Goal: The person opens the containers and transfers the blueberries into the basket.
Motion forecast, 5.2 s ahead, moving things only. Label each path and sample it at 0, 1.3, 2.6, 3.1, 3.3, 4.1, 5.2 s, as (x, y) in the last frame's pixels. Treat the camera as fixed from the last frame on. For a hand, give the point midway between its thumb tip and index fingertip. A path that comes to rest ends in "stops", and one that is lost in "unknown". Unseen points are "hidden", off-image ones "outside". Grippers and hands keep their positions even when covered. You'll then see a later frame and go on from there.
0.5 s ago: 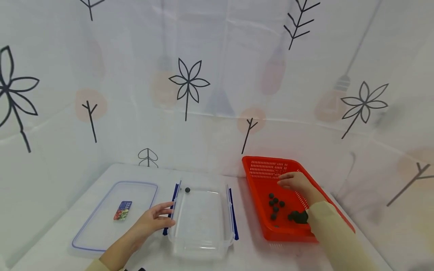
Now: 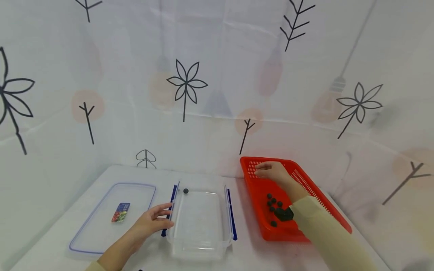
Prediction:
dark round blueberry: (186, 190) (186, 190) (186, 190) (183, 197) (182, 199) (188, 173) (254, 165)
right hand: (263, 171) (209, 175) (194, 193) (190, 200) (188, 202) (193, 176) (260, 167)

